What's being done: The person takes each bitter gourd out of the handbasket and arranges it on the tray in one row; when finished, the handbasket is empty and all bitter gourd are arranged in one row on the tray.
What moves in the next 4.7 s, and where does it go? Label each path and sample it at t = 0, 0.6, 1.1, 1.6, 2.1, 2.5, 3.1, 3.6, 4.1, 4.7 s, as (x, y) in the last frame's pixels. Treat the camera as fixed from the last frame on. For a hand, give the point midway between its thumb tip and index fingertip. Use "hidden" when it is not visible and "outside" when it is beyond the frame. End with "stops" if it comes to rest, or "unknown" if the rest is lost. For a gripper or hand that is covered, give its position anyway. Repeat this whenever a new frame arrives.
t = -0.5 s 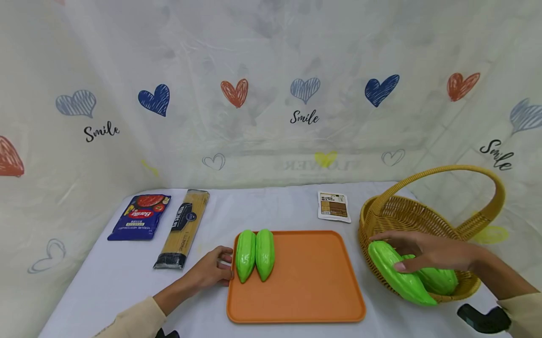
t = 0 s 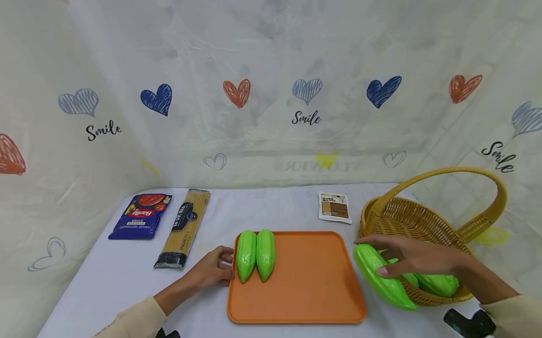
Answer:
green bitter gourd: (383, 276) (350, 271) (331, 267) (320, 265) (315, 260) (308, 257) (298, 254) (292, 252) (285, 251) (281, 250)
right hand: (375, 256) (347, 251) (330, 249) (319, 245) (313, 243) (307, 242) (299, 240) (294, 240) (287, 238) (284, 238)

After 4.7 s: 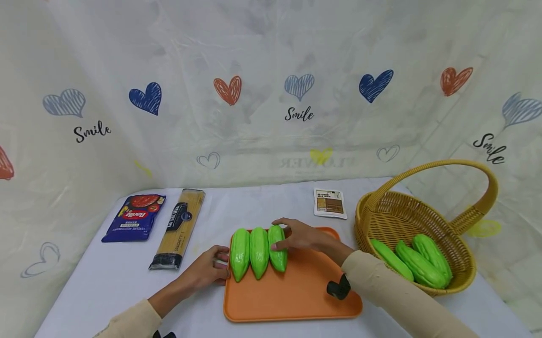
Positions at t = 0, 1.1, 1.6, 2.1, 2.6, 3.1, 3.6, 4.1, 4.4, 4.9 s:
green bitter gourd: (392, 260) (392, 260) (392, 260) (392, 260) (392, 260) (392, 260) (392, 260) (397, 262) (399, 258) (408, 254)
right hand: (279, 235) (295, 233) (332, 245) (378, 255) (392, 236) (382, 237) (380, 245) (379, 246) (382, 243) (390, 232)

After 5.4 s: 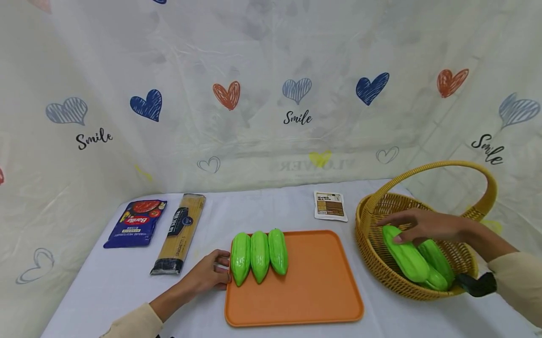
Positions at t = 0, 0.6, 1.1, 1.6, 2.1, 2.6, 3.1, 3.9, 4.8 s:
green bitter gourd: (406, 253) (407, 263) (389, 269) (363, 259) (349, 254) (336, 253) (326, 253) (312, 250) (308, 250)
right hand: (395, 231) (395, 238) (379, 247) (349, 247) (336, 245) (333, 250) (329, 250) (323, 247) (312, 237)

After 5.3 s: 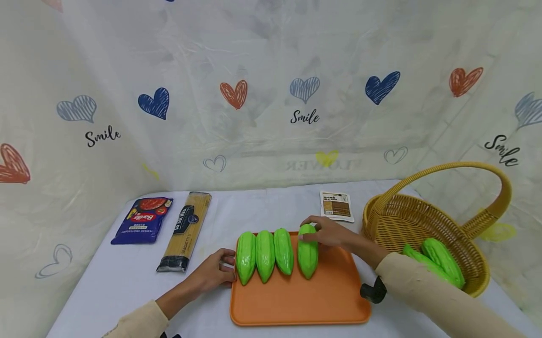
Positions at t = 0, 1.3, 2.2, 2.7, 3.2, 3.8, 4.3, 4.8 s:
right hand: (307, 234) (303, 235) (303, 237) (311, 230) (336, 236) (391, 240) (417, 222) (424, 227)

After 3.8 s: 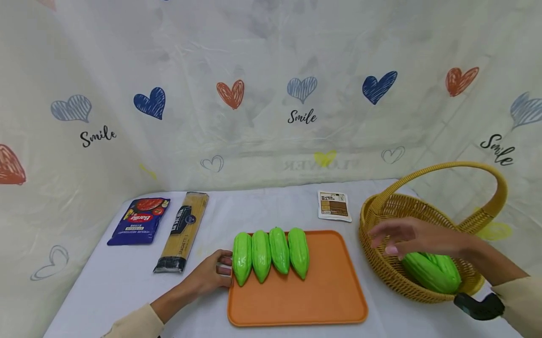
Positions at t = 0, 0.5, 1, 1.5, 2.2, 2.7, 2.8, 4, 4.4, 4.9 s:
green bitter gourd: (444, 265) (444, 265) (444, 265) (444, 265) (431, 263) (427, 258) (427, 257) (421, 242) (413, 246) (402, 254)
right hand: (388, 240) (414, 221) (421, 226) (422, 230) (423, 243) (420, 239) (421, 237) (418, 217) (410, 220) (398, 226)

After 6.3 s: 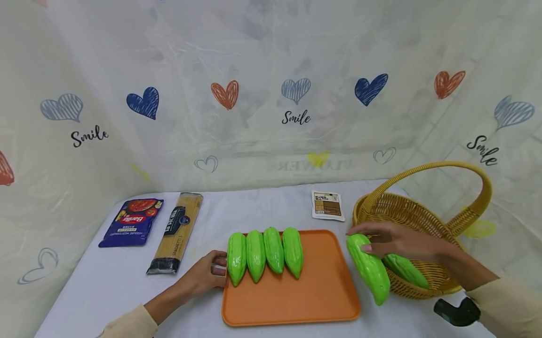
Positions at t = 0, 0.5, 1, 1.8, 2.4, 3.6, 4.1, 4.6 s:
green bitter gourd: (369, 268) (348, 265) (328, 260) (316, 256) (312, 252) stops
right hand: (364, 241) (343, 244) (324, 241) (315, 239) (312, 234) (327, 231) (363, 238) (393, 228)

